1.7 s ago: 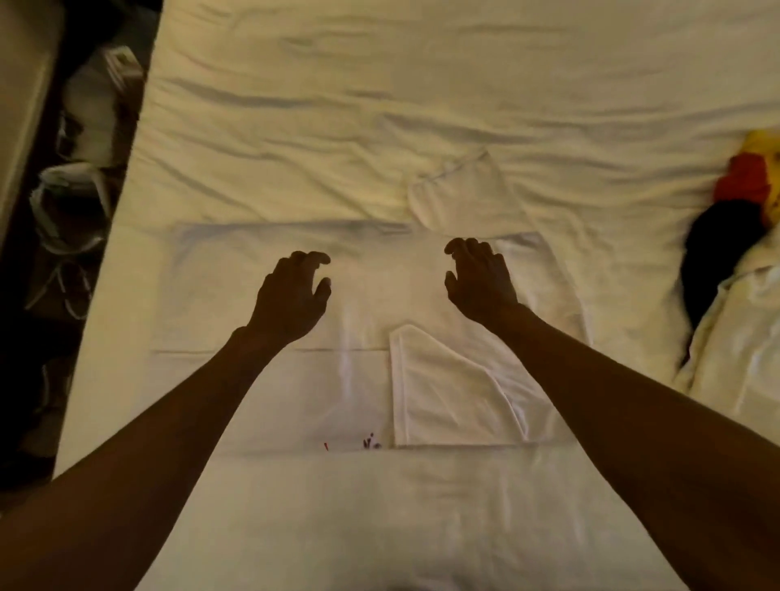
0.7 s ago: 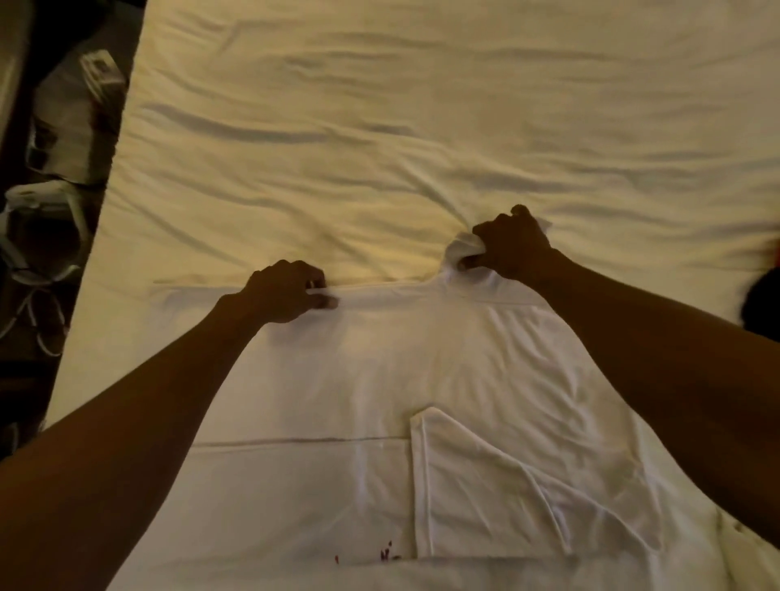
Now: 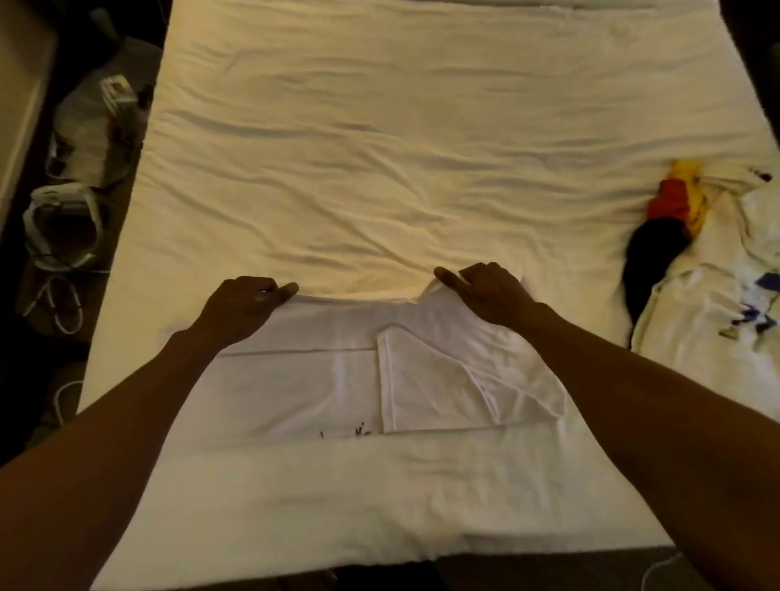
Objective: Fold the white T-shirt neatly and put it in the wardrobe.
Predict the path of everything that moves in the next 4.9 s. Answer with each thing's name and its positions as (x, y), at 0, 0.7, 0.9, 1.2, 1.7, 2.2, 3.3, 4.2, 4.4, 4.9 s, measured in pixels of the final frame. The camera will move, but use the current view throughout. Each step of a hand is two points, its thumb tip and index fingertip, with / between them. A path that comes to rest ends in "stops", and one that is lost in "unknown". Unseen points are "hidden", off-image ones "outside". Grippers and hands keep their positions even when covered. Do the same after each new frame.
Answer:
white T-shirt with colorful splash print: (363, 366) (365, 370) (365, 375) (359, 368) (357, 375) (341, 378) (342, 375) (370, 370) (383, 372) (354, 359)
left hand: (294, 284)/(260, 311) (281, 371)/(272, 369) (269, 374)/(240, 348) (218, 371)/(205, 381) (216, 357)/(193, 342) (168, 343)/(156, 363) (239, 375)/(245, 338) (378, 342)/(379, 318) (393, 348)/(394, 322) (418, 341)/(424, 304)
right hand: (443, 273)/(475, 301) (433, 401)/(465, 410) (414, 393)/(463, 410) (349, 393)/(358, 383) (285, 396)/(289, 368) (271, 376)/(293, 369) (376, 377)/(371, 376) (490, 367)/(532, 365) (498, 369)/(515, 375) (518, 348)/(534, 358)

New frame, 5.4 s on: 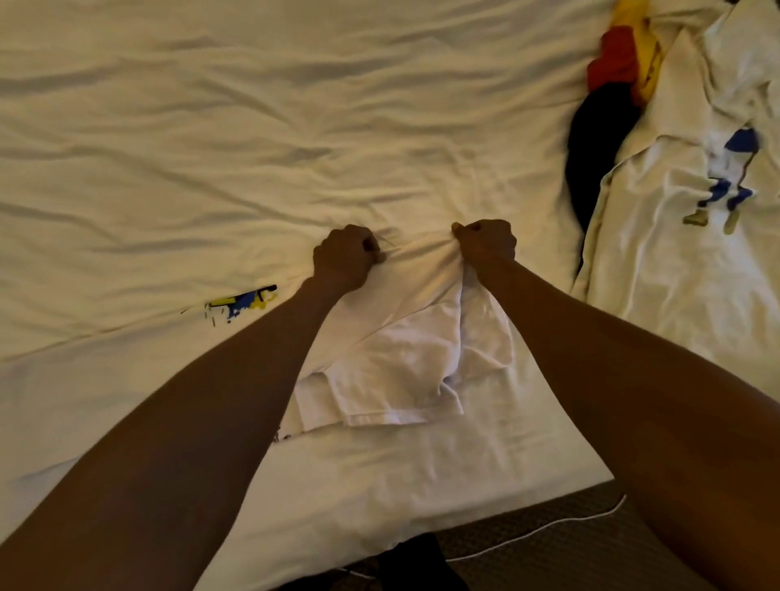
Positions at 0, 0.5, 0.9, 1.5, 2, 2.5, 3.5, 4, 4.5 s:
white T-shirt with colorful splash print: (244, 341) (267, 350) (268, 362) (270, 374) (262, 388) (256, 367) stops
left hand: (384, 251)/(375, 251) (400, 283)/(398, 255) (407, 340)/(409, 315) (413, 451)/(411, 396) (398, 409)/(403, 397) (321, 312)/(321, 310) (297, 335)/(273, 322) (332, 385)/(329, 376) (357, 322)/(341, 288)
right hand: (458, 224)/(461, 234) (459, 237)/(476, 252) (454, 331)/(470, 369) (435, 439)/(446, 444) (443, 397)/(441, 420) (453, 302)/(444, 251) (371, 306)/(375, 296) (367, 330)/(377, 306) (379, 293)/(387, 260)

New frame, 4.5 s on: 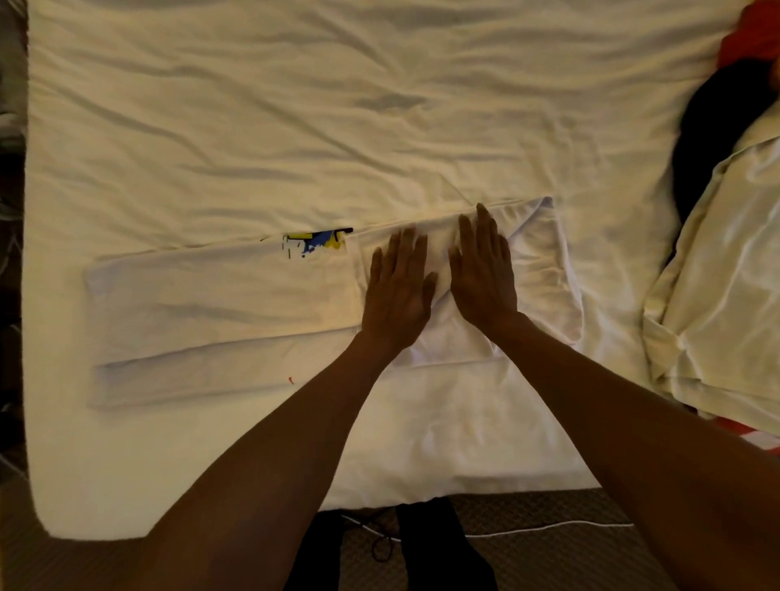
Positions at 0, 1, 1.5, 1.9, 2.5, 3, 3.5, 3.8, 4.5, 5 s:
white T-shirt with colorful splash print: (329, 302) (329, 302) (329, 302) (329, 302) (270, 306) (224, 355) (325, 329) (432, 288) (452, 289) (447, 285)
left hand: (429, 276)/(418, 240) (305, 281)/(288, 246) (219, 278)/(201, 246) (127, 289)/(105, 258) (103, 357)/(94, 365) (79, 384)/(43, 406) (263, 366)/(243, 373) (472, 340)/(452, 359) (611, 317)/(574, 317) (559, 312)/(542, 277)
right hand: (456, 250)/(468, 219) (390, 270)/(414, 239) (263, 286)/(274, 249) (263, 290)/(278, 252) (79, 307)/(65, 302) (98, 296)/(74, 295) (297, 255)/(271, 256) (486, 247)/(460, 235) (599, 256)/(561, 246) (547, 213)/(554, 204)

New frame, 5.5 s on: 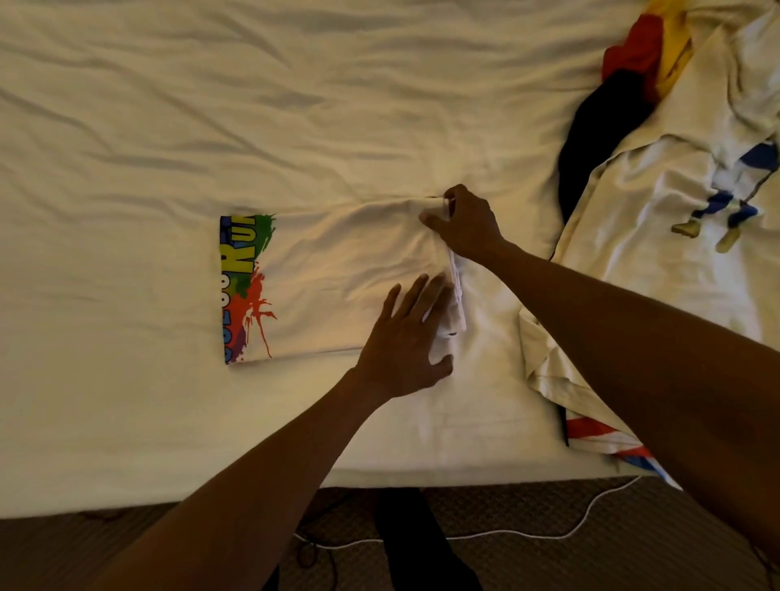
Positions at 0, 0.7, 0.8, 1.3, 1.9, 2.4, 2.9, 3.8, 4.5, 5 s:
white T-shirt with colorful splash print: (339, 278) (336, 279) (334, 278) (319, 265) (178, 209) hidden hidden hidden hidden hidden
left hand: (450, 354)/(445, 288) (422, 295)/(428, 257) (408, 279)/(412, 241) (316, 235)/(326, 200) (45, 139)/(29, 106) unknown
right hand: (423, 215)/(446, 203) (440, 218)/(450, 195) (440, 219)/(441, 197) (437, 213)/(416, 196) (217, 101)/(289, 127) unknown

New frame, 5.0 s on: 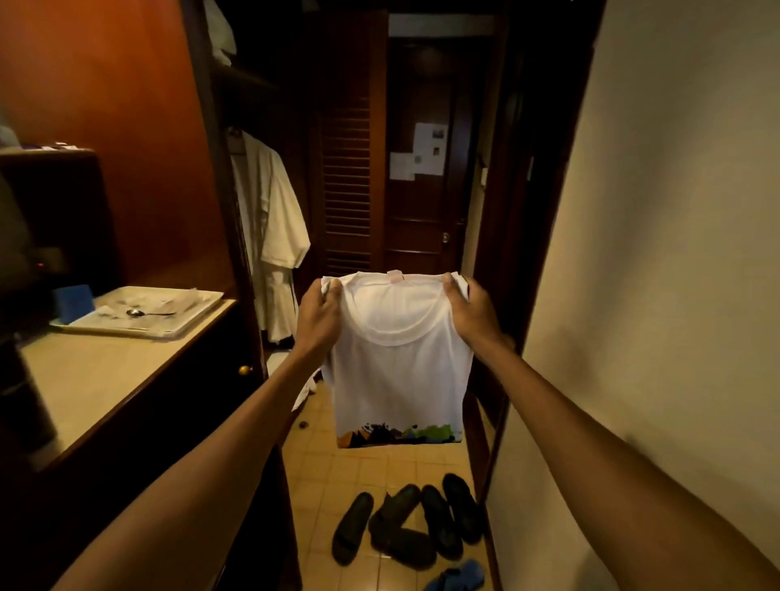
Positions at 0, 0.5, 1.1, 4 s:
white T-shirt with colorful splash print: (397, 362) (371, 276) (367, 240) hidden
left hand: (335, 280)/(346, 294) (334, 217)/(338, 225) (333, 203)/(336, 208) unknown
right hand: (447, 274)/(442, 287) (403, 213)/(400, 222) (384, 197)/(384, 208) unknown

